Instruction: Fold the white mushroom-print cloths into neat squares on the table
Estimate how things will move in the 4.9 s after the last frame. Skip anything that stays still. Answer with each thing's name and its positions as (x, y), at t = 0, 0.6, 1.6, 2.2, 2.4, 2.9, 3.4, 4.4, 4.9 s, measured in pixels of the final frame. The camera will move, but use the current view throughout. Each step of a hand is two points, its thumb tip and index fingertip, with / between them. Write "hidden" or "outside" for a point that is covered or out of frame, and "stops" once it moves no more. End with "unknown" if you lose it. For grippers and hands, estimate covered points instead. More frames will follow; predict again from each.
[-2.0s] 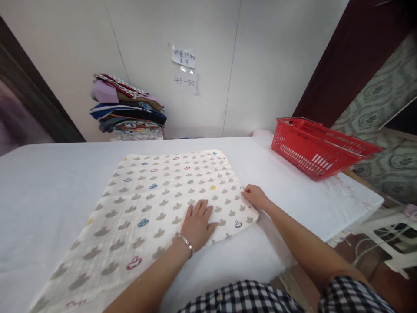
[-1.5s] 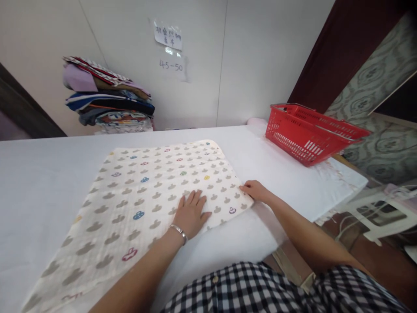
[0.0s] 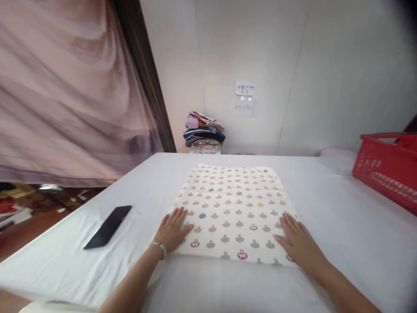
white mushroom-print cloth: (231, 204) (231, 204) (231, 204) (231, 204) (231, 204) (231, 204) (231, 204) (227, 214) (226, 221)
left hand: (192, 224)/(188, 210) (201, 204)/(195, 193) (211, 170)/(206, 166) (206, 168)/(201, 165) (203, 173)/(200, 169) (172, 229)/(178, 213) (156, 251)/(170, 235) (144, 256)/(160, 243) (149, 220)/(156, 217)
right hand: (278, 236)/(278, 218) (272, 216)/(274, 201) (259, 174)/(263, 169) (261, 172)/(264, 168) (264, 178)/(267, 173) (304, 247)/(295, 226) (318, 269)/(298, 250) unknown

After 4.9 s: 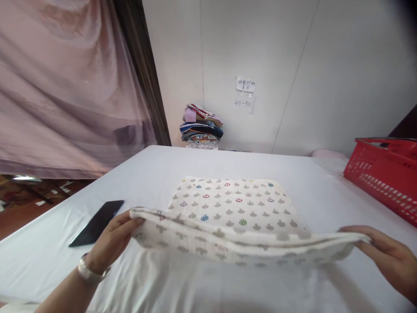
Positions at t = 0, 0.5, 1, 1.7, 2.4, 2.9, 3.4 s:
white mushroom-print cloth: (235, 221) (232, 200) (232, 200) (227, 196) stops
left hand: (145, 218)/(152, 214) (181, 175)/(181, 177) (183, 176)/(183, 179) (215, 197)/(212, 186) (213, 190)/(208, 180) (211, 188)/(207, 179) (218, 210)/(219, 197)
right hand: (353, 240)/(343, 232) (283, 179)/(282, 175) (279, 179)/(280, 174) (240, 194)/(238, 185) (238, 190)/(237, 183) (276, 184)/(274, 181) (304, 218)/(299, 215)

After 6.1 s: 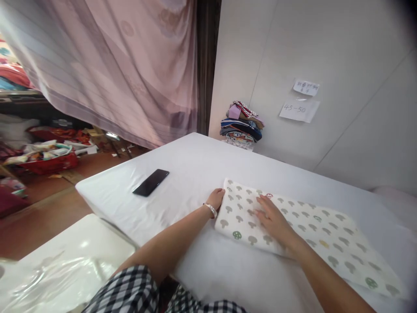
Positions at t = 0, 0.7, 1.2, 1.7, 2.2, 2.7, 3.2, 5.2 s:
white mushroom-print cloth: (293, 226) (294, 229) (290, 226) (293, 228) (292, 226) (275, 219) hidden (322, 224)
right hand: (256, 211)/(255, 200) (237, 183)/(240, 181) (232, 181)/(238, 176) (232, 183)/(235, 175) (231, 182)/(232, 179) (253, 202)/(254, 190) (264, 206)/(267, 196) unknown

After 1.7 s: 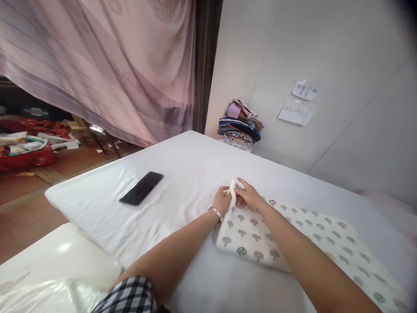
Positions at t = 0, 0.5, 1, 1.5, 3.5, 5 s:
white mushroom-print cloth: (301, 241) (299, 238) (280, 229) hidden (330, 235) (325, 240)
left hand: (230, 195)/(230, 188) (228, 191)/(226, 186) (225, 187)/(221, 179) unknown
right hand: (234, 189)/(237, 180) (232, 187)/(234, 184) (258, 211)/(258, 197) (268, 215)/(270, 203) unknown

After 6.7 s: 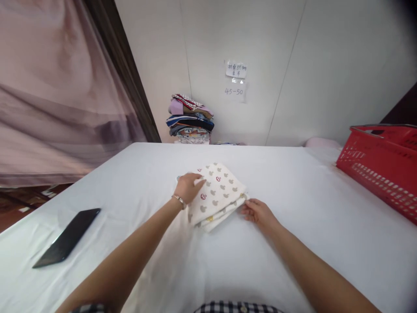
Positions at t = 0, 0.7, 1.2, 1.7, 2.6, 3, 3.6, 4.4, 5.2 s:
left hand: (204, 181)/(203, 179) (236, 194)/(240, 192) (241, 207)/(242, 203) (205, 217)/(213, 203) (204, 226)/(214, 215) (208, 223)/(211, 213) (203, 224)/(208, 223) (186, 198)/(186, 190) (179, 182)/(181, 178)
right hand: (244, 201)/(246, 204) (243, 195)/(245, 200) (247, 193)/(247, 202) (243, 182)/(244, 187) (247, 192)/(247, 194) (245, 190)/(245, 191) (242, 196)/(244, 196) (220, 192)/(222, 180) unknown

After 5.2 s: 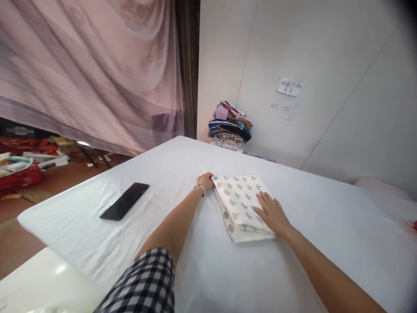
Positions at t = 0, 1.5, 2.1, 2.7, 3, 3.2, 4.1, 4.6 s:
white mushroom-print cloth: (244, 204) (247, 209) (249, 209) (251, 207) (258, 167) (278, 148) (257, 224) (252, 227)
left hand: (214, 181)/(216, 178) (243, 196)/(239, 183) (223, 183)/(212, 175) (228, 180)/(227, 183) (240, 149)/(237, 140) (244, 151)/(243, 130) (236, 200)/(235, 197) (231, 200)/(228, 196)

